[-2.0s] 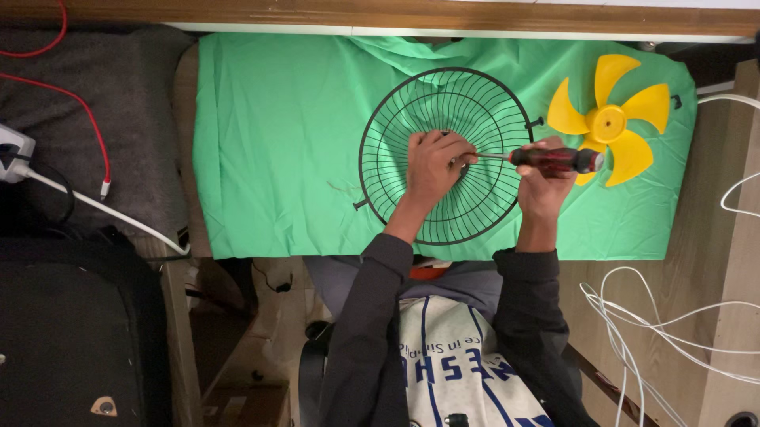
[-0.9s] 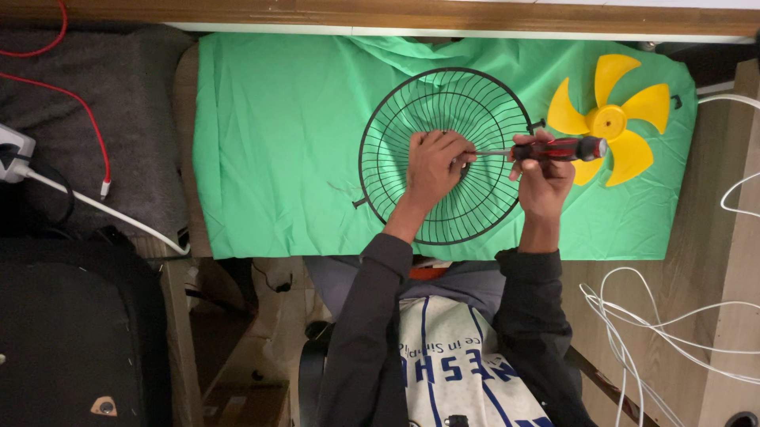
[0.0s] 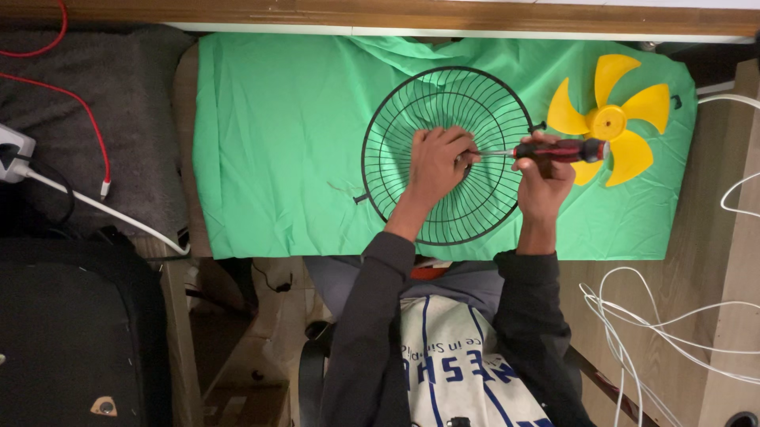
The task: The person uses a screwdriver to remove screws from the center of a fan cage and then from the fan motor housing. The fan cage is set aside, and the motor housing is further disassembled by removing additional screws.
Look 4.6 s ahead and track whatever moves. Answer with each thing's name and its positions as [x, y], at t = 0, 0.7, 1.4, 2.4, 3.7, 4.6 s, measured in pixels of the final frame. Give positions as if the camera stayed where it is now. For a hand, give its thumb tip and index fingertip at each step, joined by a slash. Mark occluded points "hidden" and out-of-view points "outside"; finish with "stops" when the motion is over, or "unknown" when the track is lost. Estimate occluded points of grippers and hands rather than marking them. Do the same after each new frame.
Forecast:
red and black screwdriver: [546, 152] [547, 157] [547, 151] [551, 157] [557, 155] [562, 152]
left hand: [479, 156]/[472, 152] [477, 158]/[473, 154] [480, 155]/[478, 151] [480, 154]/[479, 152] [483, 155]/[479, 152] [482, 179]/[477, 148]
right hand: [519, 159]/[539, 136] [524, 165]/[549, 133] [521, 159]/[543, 134] [527, 164]/[547, 142] [534, 164]/[549, 141] [539, 158]/[577, 130]

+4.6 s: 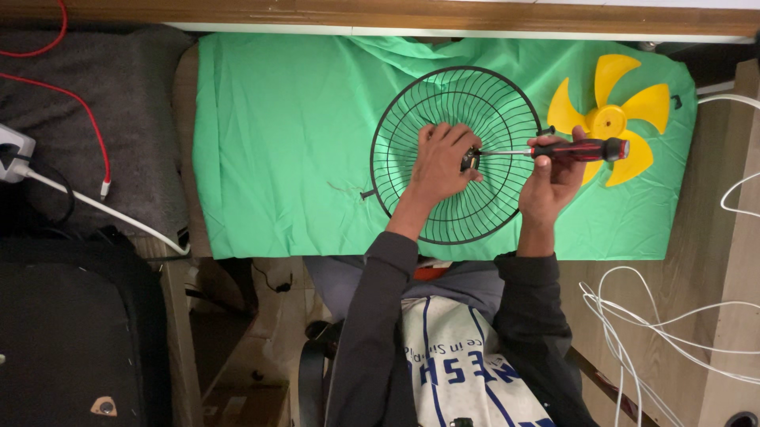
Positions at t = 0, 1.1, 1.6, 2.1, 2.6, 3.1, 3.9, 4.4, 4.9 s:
red and black screwdriver: [563, 152] [569, 158] [562, 159] [559, 164] [549, 172] [545, 173] [538, 170] stops
left hand: [483, 179]/[478, 148] [475, 190]/[476, 144] [458, 194]/[477, 148] [452, 178]/[476, 151] [448, 180]/[475, 151] [450, 179]/[475, 153] [476, 178]/[461, 171] stops
right hand: [540, 157]/[578, 130] [548, 160]/[577, 140] [540, 164]/[572, 143] [536, 167]/[569, 148] [525, 176]/[557, 156] [522, 177]/[553, 159] [501, 176]/[524, 156] [503, 176]/[528, 154] [506, 177]/[534, 153]

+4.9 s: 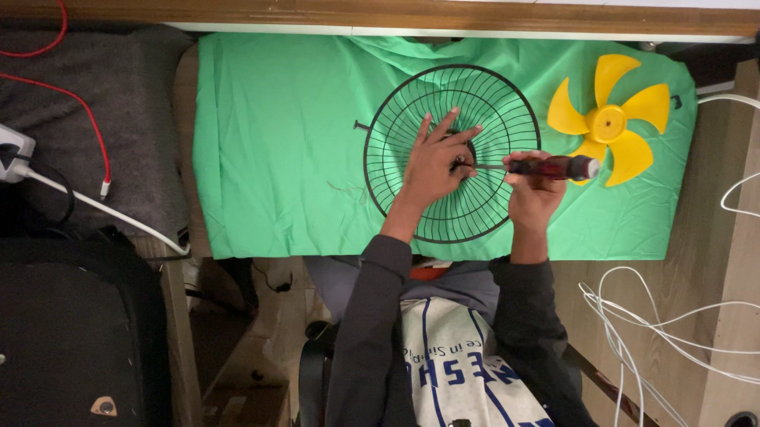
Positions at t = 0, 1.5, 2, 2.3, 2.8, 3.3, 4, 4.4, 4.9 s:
right hand: [506, 177]/[534, 153] [516, 171]/[542, 148] [520, 169]/[546, 144] [524, 174]/[540, 148] [531, 169]/[549, 143] [517, 171]/[534, 147] [506, 163]/[538, 143] [507, 173]/[537, 151] [506, 173]/[529, 157]

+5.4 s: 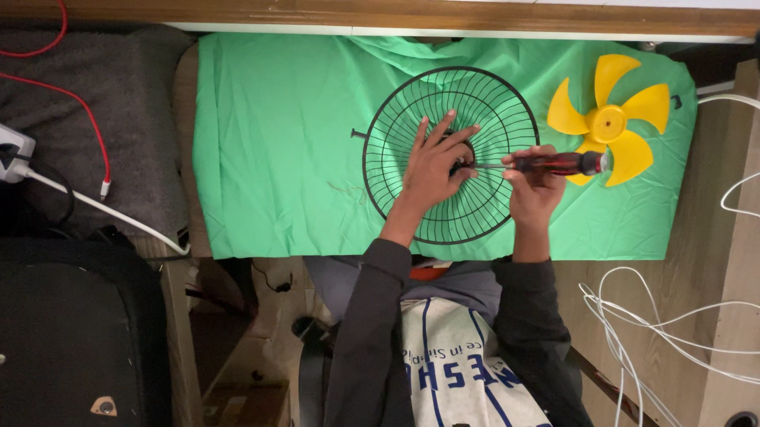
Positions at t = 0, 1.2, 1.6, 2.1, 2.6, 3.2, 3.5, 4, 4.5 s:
right hand: [504, 172]/[534, 145] [510, 169]/[533, 138] [516, 168]/[549, 140] [509, 178]/[537, 154] [510, 172]/[535, 147] [517, 170]/[540, 140] [522, 167]/[540, 139] [529, 164]/[542, 137] [514, 170]/[539, 145]

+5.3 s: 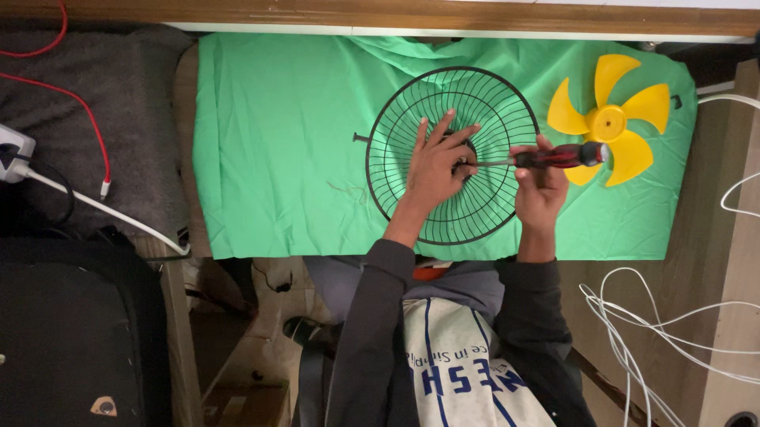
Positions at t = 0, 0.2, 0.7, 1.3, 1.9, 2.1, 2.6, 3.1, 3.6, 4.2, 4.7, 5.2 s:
right hand: [516, 170]/[541, 140] [510, 170]/[538, 141] [517, 169]/[542, 137] [515, 169]/[546, 135] [522, 169]/[549, 135] [513, 170]/[552, 136] [510, 169]/[554, 133] [516, 168]/[553, 130] [525, 168]/[550, 135] [521, 169]/[542, 146] stops

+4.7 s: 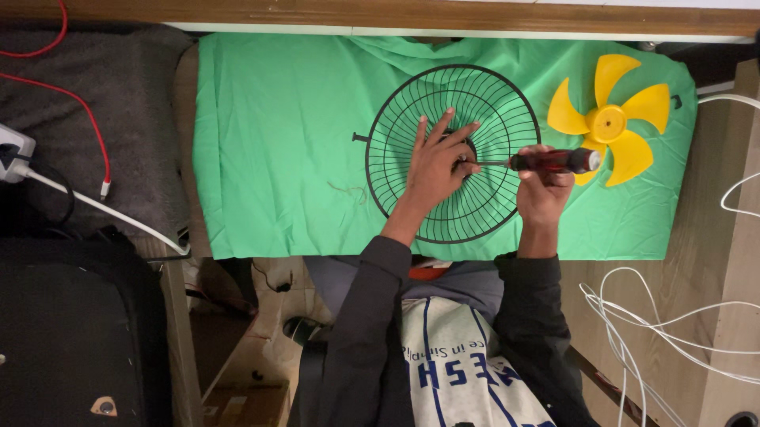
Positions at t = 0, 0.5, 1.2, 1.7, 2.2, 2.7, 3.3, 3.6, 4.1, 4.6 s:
right hand: [522, 171]/[540, 150] [527, 172]/[543, 146] [513, 166]/[537, 141] [493, 174]/[521, 151] [507, 176]/[533, 156] [501, 177]/[527, 155] [508, 182]/[534, 142] [515, 173]/[539, 139] [515, 167]/[540, 140] [507, 174]/[526, 145]

